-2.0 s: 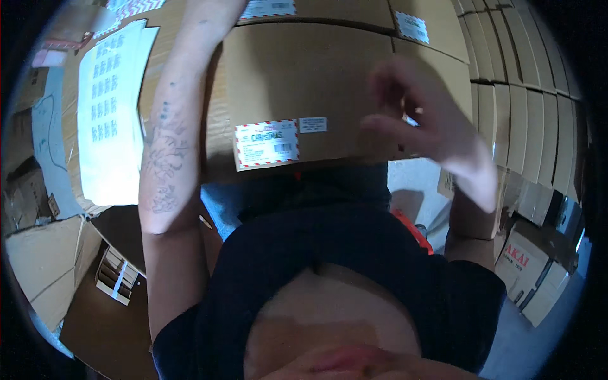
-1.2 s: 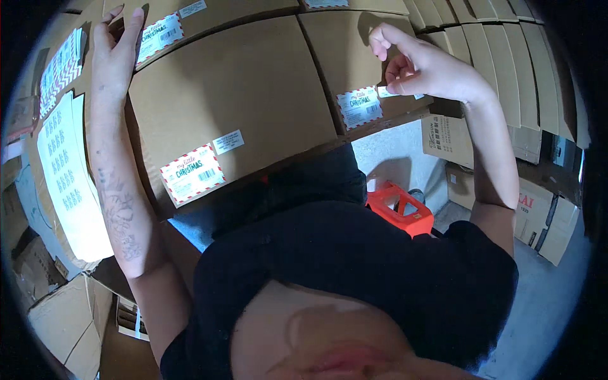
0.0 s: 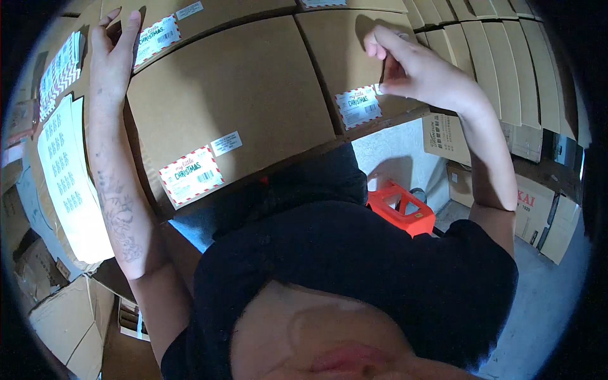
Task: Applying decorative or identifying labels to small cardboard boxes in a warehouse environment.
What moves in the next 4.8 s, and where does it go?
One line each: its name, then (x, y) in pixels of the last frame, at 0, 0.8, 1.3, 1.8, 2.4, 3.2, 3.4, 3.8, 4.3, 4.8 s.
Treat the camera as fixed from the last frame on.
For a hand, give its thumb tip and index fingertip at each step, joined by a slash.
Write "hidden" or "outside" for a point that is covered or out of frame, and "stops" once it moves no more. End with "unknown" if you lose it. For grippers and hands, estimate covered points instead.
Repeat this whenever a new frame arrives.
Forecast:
flat cardboard box with Christmas label: (231, 108) (231, 108) (231, 108) (231, 108) (231, 108) (231, 108) (231, 108) (231, 108) (231, 108) (309, 87)
flat cardboard box with Christmas label: (209, 16) (209, 16) (209, 16) (209, 16) outside outside outside (397, 46) (404, 37) (195, 95)
flat cardboard box with Christmas label: (350, 5) (350, 5) (350, 5) (350, 5) (350, 5) outside (354, 4) hidden hidden hidden
small white label: (404, 36) (381, 7) outside outside outside outside hidden hidden hidden hidden
left hand: (135, 14)/(118, 14) (140, 10)/(122, 11) (144, 14)/(123, 17) (146, 13)/(124, 15) (145, 15)/(125, 17) outside outside (335, 51)/(328, 49) (395, 76)/(319, 55) (93, 230)/(124, 182)
right hand: (384, 83)/(375, 54) (387, 9)/outside outside outside outside outside outside (456, 96)/(479, 58) (464, 126)/(435, 74) (398, 159)/(324, 71)

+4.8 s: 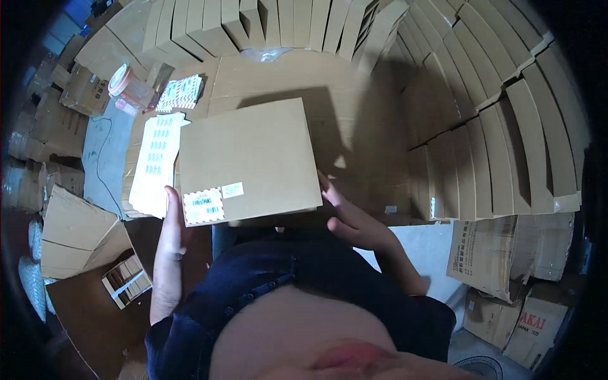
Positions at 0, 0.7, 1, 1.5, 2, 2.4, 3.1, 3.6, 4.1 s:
flat cardboard box with Christmas label: (312, 175) (371, 183) (373, 176) (372, 181) (361, 176) (319, 103) outside hidden hidden
flat cardboard box with Christmas label: (249, 160) (381, 127) (383, 117) (387, 123) (374, 120) outside hidden hidden hidden
flat cardboard box with Christmas label: hidden (372, 178) (373, 170) (375, 174) (365, 168) (325, 77) outside hidden hidden
flat cardboard box with Christmas label: hidden (373, 172) (374, 164) (377, 167) (369, 159) (331, 46) hidden hidden hidden
left hand: (166, 188)/(192, 182) (280, 96)/(299, 100) outside (337, 91)/(331, 69) (300, 122)/(322, 122) (222, 50)/(250, 50) outside unknown
right hand: (332, 225)/(320, 170) (403, 199)/(417, 184) (432, 73)/(435, 49) (412, 158)/(440, 142) (388, 176)/(408, 167) (378, 95)/(398, 73) (399, 104)/(426, 57) (344, 180)/(353, 158) (346, 173)/(350, 157)

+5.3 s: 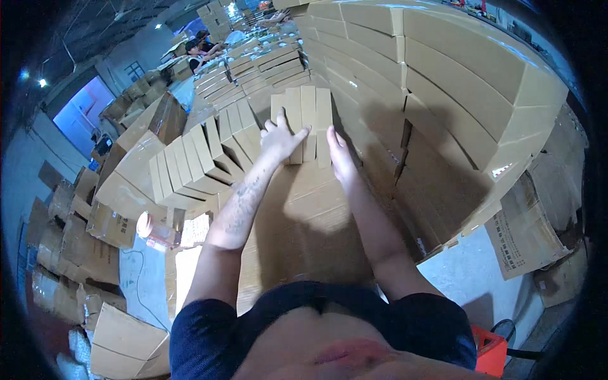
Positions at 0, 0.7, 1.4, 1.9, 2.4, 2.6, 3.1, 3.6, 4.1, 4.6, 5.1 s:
plain cardboard box with dividers: (324, 123) (281, 226) (272, 223) stops
plain cardboard box with dividers: (309, 121) (268, 201) (258, 206) stops
plain cardboard box with dividers: (294, 114) (257, 192) (253, 194) stops
plain cardboard box with dividers: (277, 111) (255, 178) (250, 180) stops
left hand: (309, 132)/(278, 109) (266, 255)/(255, 218) (260, 63)/(264, 57) outside outside outside outside outside outside outside (256, 134)/(244, 130)
right hand: (330, 128)/(324, 125) (276, 280)/(265, 266) (371, 271)/(368, 256) unknown

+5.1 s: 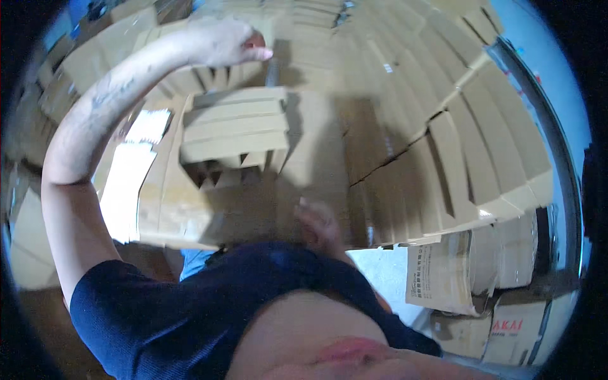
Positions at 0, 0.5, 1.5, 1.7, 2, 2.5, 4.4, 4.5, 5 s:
plain cardboard box with dividers: (235, 150) (223, 167) (296, 223) stops
plain cardboard box with dividers: (235, 126) (246, 126) (221, 218) (210, 206) stops
plain cardboard box with dividers: (236, 110) (249, 109) (216, 123) (194, 150) (240, 156) (297, 149) (271, 146) stops
plain cardboard box with dividers: (237, 97) (241, 97) (238, 101) (249, 96) (236, 100) (220, 150) stops
red-striped Christmas sticker sheets: (149, 126) (149, 126) (149, 126) (149, 126) (149, 126) (149, 126) (152, 124) (159, 125) (193, 125)
left hand: (273, 55)/(257, 46) (229, 145)/(236, 111) (196, 217)/(202, 200) (223, 112)/(229, 90) (202, 107)/(220, 83) (203, 200)/(203, 166) (151, 130)/(134, 108) (151, 125)/(140, 105) (187, 122)/(182, 104)
right hand: (300, 224)/(299, 212) (247, 185)/(246, 155) (235, 158)/(240, 126) (211, 155)/(212, 129) (283, 170)/(280, 153) (292, 183)/(301, 162) (281, 128)/(288, 122) (281, 128)/(287, 121) (212, 126)/(211, 117)

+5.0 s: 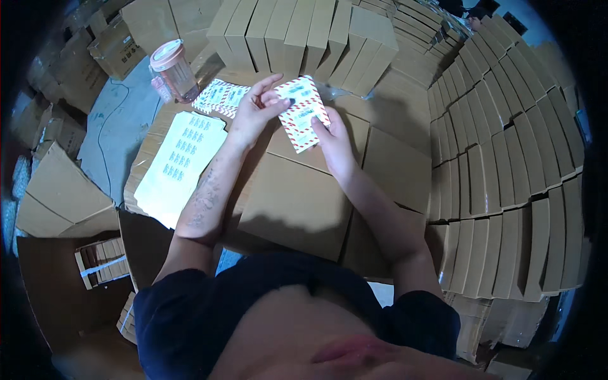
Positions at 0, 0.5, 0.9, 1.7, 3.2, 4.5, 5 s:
red-striped Christmas sticker sheet: hidden hidden hidden hidden (289, 105) (225, 82) (225, 82)
left hand: (286, 104)/(280, 81) (287, 111)/(284, 98) (290, 111)/(300, 103) (287, 108)/(303, 106) (302, 117)/(294, 93) (291, 110)/(291, 97) (274, 101)/(279, 96)
right hand: (314, 117)/(312, 105) (323, 117)/(317, 116) (325, 116)/(320, 116) (324, 117)/(318, 116) (317, 119)/(315, 115) (325, 115)/(320, 107) (324, 114)/(310, 119)

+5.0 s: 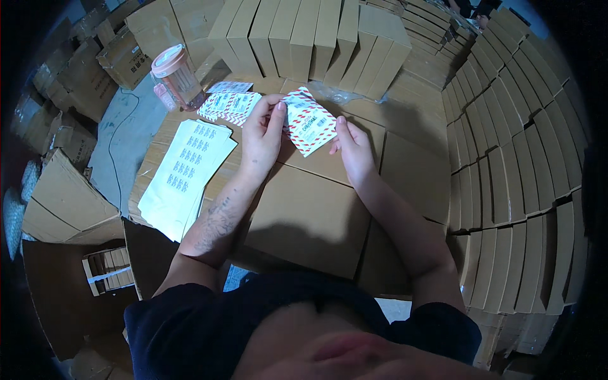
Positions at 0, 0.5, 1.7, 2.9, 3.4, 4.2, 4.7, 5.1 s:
red-striped Christmas sticker sheets: (309, 122) (310, 123) (311, 126) (305, 144) (307, 141) (309, 141) (303, 130) (282, 101)
single Christmas sticker: hidden hidden hidden hidden hidden (316, 155) (317, 142) (304, 138)
left hand: (282, 106)/(288, 100) (289, 110)/(293, 95) (286, 105)/(296, 94) (303, 125)/(314, 122) (305, 124)/(314, 118) (305, 119)/(308, 108) (296, 112)/(299, 101) (260, 88)/(259, 76)
right hand: (336, 119)/(322, 125) (333, 120)/(321, 114) (329, 126)/(321, 115) (314, 153)/(311, 142) (319, 150)/(316, 144) (322, 141)/(324, 137) (330, 131)/(338, 127) (320, 148)/(327, 145)

